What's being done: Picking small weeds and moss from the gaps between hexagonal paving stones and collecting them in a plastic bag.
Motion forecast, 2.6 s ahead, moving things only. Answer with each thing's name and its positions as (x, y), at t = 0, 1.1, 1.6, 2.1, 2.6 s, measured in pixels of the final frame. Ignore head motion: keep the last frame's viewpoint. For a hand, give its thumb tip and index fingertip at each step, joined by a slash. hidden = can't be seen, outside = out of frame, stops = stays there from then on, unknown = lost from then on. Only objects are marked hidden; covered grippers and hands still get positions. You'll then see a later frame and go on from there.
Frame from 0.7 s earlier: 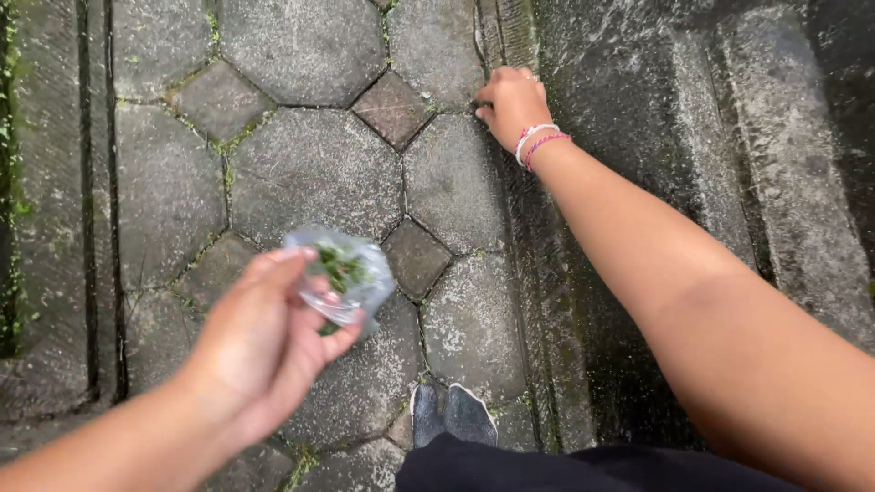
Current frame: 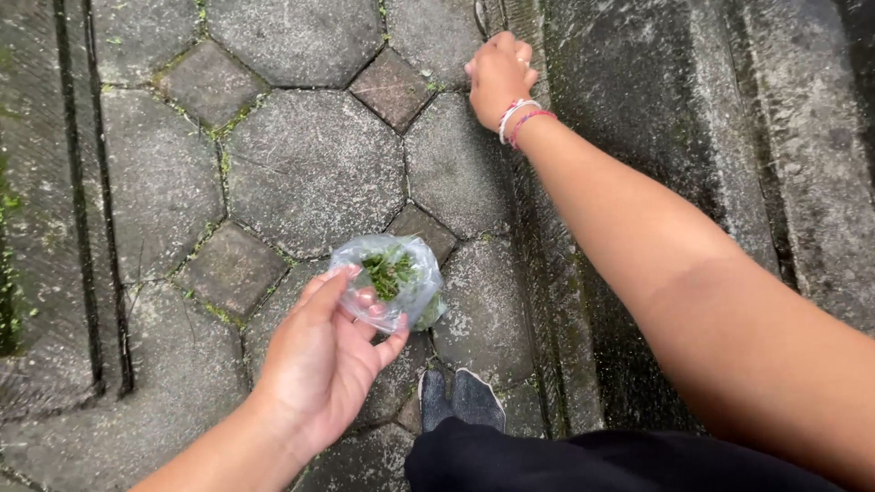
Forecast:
clear plastic bag of weeds: (390, 280) (384, 279) (347, 226) (305, 43) outside
left hand: (347, 273)/(343, 280) (344, 272)/(344, 275) (309, 217)/(334, 200) (282, 15)/(272, 7) outside
right hand: (482, 79)/(477, 84) (443, 82)/(433, 81) (404, 64)/(395, 64) (319, 49)/(307, 50) outside

